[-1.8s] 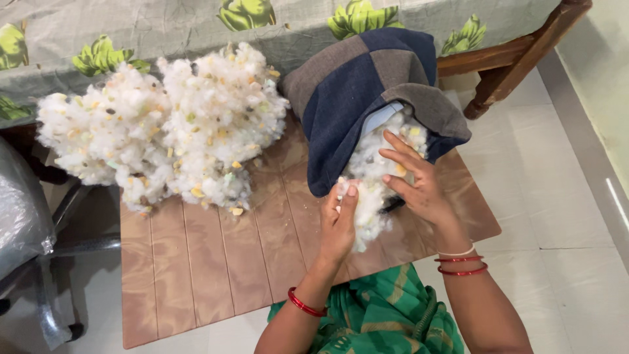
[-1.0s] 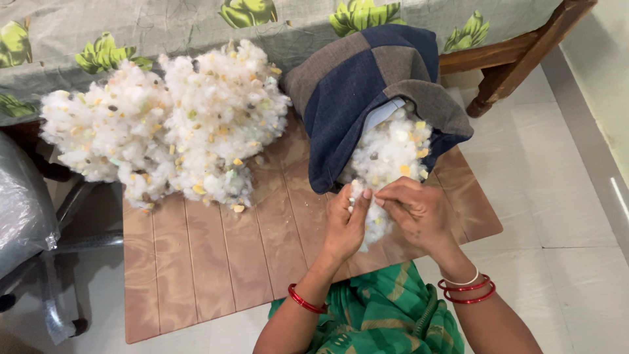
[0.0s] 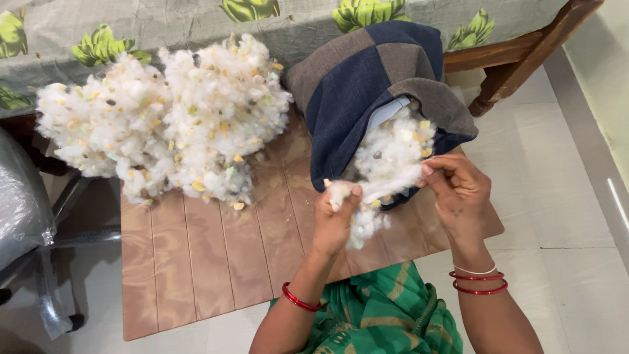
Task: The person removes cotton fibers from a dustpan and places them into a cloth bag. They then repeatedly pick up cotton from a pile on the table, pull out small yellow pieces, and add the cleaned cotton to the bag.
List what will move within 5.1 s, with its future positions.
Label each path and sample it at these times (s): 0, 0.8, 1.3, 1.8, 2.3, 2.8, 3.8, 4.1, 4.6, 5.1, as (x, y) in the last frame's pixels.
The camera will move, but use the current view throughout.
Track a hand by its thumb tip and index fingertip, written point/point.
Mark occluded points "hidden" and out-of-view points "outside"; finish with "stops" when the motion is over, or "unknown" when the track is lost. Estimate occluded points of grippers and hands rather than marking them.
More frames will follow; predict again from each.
white cotton clump with yellow flecks: (366, 203) (353, 212) (373, 212) (374, 208) (354, 210) (378, 216) (363, 215) (369, 211) (367, 208) (365, 214)
left hand: (358, 191)/(360, 192) (352, 191)/(349, 183) (360, 188)/(356, 205) (353, 186)/(361, 201) (337, 182)/(341, 201) (369, 191)/(354, 213) (358, 189)/(355, 196) (361, 188)/(361, 196) (344, 181)/(352, 179) (362, 203)/(366, 199)
right hand: (426, 167)/(425, 166) (424, 186)/(417, 166) (392, 211)/(382, 192) (370, 213)/(369, 187) (422, 171)/(424, 167) (391, 197)/(392, 188) (367, 165)/(389, 140) (380, 180)/(397, 142) (376, 223)/(379, 198) (388, 188)/(388, 184)

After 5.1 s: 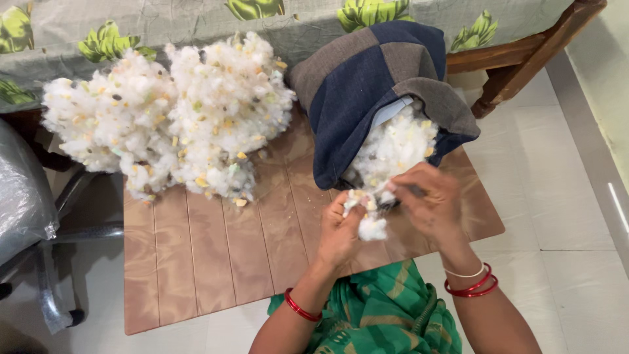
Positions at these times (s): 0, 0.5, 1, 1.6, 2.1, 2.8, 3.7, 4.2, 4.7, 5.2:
white cotton clump with yellow flecks: (368, 211) (362, 201) (355, 196) (369, 204) (382, 211) (376, 206) (376, 205) (351, 207) (355, 209) (367, 207)
left hand: (364, 201)/(368, 197) (350, 186)/(357, 184) (352, 197)/(361, 194) (366, 198)/(374, 200) (376, 197)/(381, 208) (367, 192)/(366, 205) (362, 191)/(359, 212) (343, 186)/(343, 206) (348, 187)/(349, 200) (360, 185)/(362, 192)
right hand: (391, 185)/(391, 182) (372, 205)/(366, 197) (412, 175)/(417, 173) (406, 191)/(404, 182) (392, 205)/(384, 194) (386, 206)/(381, 193) (400, 192)/(399, 189) (388, 169)/(424, 135) (363, 174)/(379, 142) (389, 156)/(382, 137)

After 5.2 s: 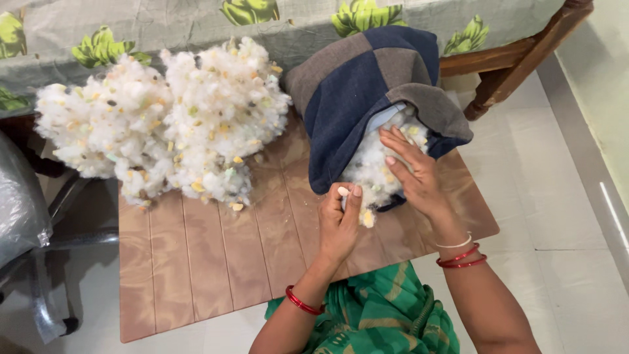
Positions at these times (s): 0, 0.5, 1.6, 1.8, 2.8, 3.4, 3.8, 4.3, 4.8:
white cotton clump with yellow flecks: (365, 209) (370, 202) (377, 201) (373, 201) (451, 165) hidden hidden hidden hidden
left hand: (358, 188)/(359, 194) (362, 183)/(363, 187) (369, 199)/(374, 209) (360, 194)/(371, 203) (368, 191)/(370, 184) (375, 172)/(375, 131) (370, 168)/(372, 131) (388, 185)/(383, 143) (381, 201)/(375, 160)
right hand: (387, 159)/(380, 139) (371, 219)/(371, 192) (406, 192)/(402, 184) (416, 183)/(418, 175) (446, 170)/(444, 163) (375, 177)/(382, 136) (370, 175)/(373, 144) (396, 174)/(392, 160) (414, 173)/(418, 162)

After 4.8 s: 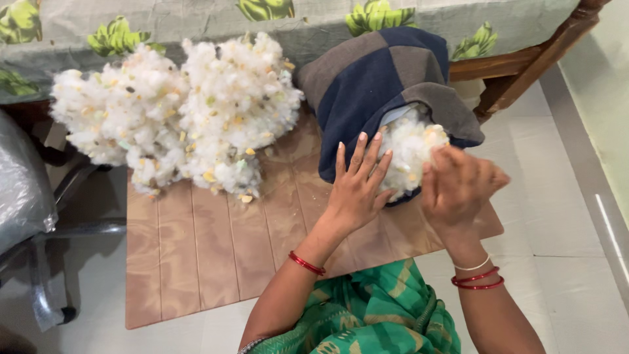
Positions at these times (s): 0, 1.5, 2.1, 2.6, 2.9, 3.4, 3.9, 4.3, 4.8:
white cotton clump with yellow and green flecks: hidden (257, 168) (299, 202) (297, 196) (306, 180) (314, 200) (318, 211) (334, 206) (351, 206)
left hand: (393, 192)/(390, 152) (244, 181)/(253, 150) (246, 172)/(250, 157) (303, 214)/(275, 167) (277, 210)/(265, 192) (290, 192)/(284, 164) (306, 198)/(314, 179) (325, 192)/(339, 180) (356, 196)/(360, 185)
right hand: (429, 165)/(433, 153) (263, 190)/(254, 180) (304, 208)/(298, 202) (300, 194)/(295, 182) (318, 180)/(317, 166) (322, 203)/(311, 183) (321, 196)/(310, 182) (331, 185)/(331, 156) (367, 194)/(362, 188)

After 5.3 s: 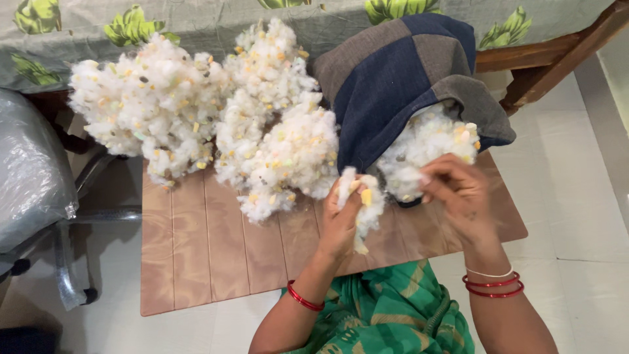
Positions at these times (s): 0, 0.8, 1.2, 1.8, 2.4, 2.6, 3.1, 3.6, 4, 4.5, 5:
white cotton clump with yellow and green flecks: (363, 203) (381, 201) (382, 195) (376, 196) (374, 197) (380, 200) (400, 198) (360, 177) (363, 182) (374, 187) (389, 198)
left hand: (361, 191)/(363, 179) (381, 193)/(384, 190) (374, 184)/(379, 177) (380, 183)/(380, 175) (387, 190)/(380, 176) (391, 188)/(391, 180) (403, 188)/(402, 188) (369, 166)/(367, 161) (371, 171)/(367, 160) (385, 175)/(384, 167) (392, 180)/(400, 182)
right hand: (418, 177)/(417, 175) (403, 195)/(401, 189) (417, 193)/(422, 180) (440, 175)/(449, 167) (441, 178)/(450, 173) (441, 181)/(448, 169) (437, 198)/(439, 191) (394, 184)/(420, 137) (391, 162)/(410, 138) (446, 180)/(464, 138) (406, 188)/(405, 183)

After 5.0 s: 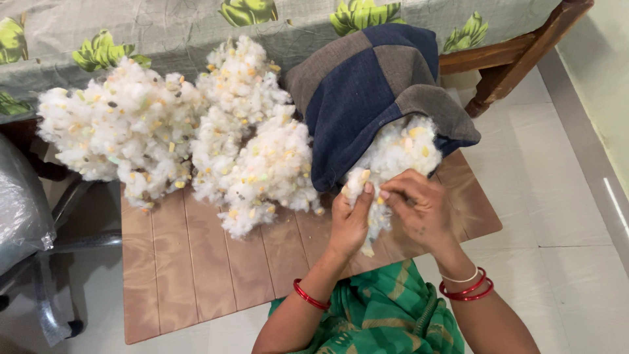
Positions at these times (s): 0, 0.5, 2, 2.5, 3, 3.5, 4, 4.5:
white cotton clump with yellow and green flecks: (368, 202) (367, 199) (367, 208) (358, 207) (365, 207) (381, 212) (378, 206) (385, 208)
left hand: (369, 184)/(378, 185) (360, 185)/(375, 189) (361, 182)/(368, 191) (347, 178)/(353, 188) (366, 189)/(368, 193) (377, 189)/(385, 199) (342, 176)/(378, 181) (389, 197)/(377, 205)
right hand: (382, 191)/(381, 186) (394, 185)/(391, 179) (411, 178)/(407, 170) (415, 177)/(415, 177) (404, 182)/(403, 185) (385, 197)/(383, 193) (380, 218)/(379, 198) (393, 194)/(397, 193)

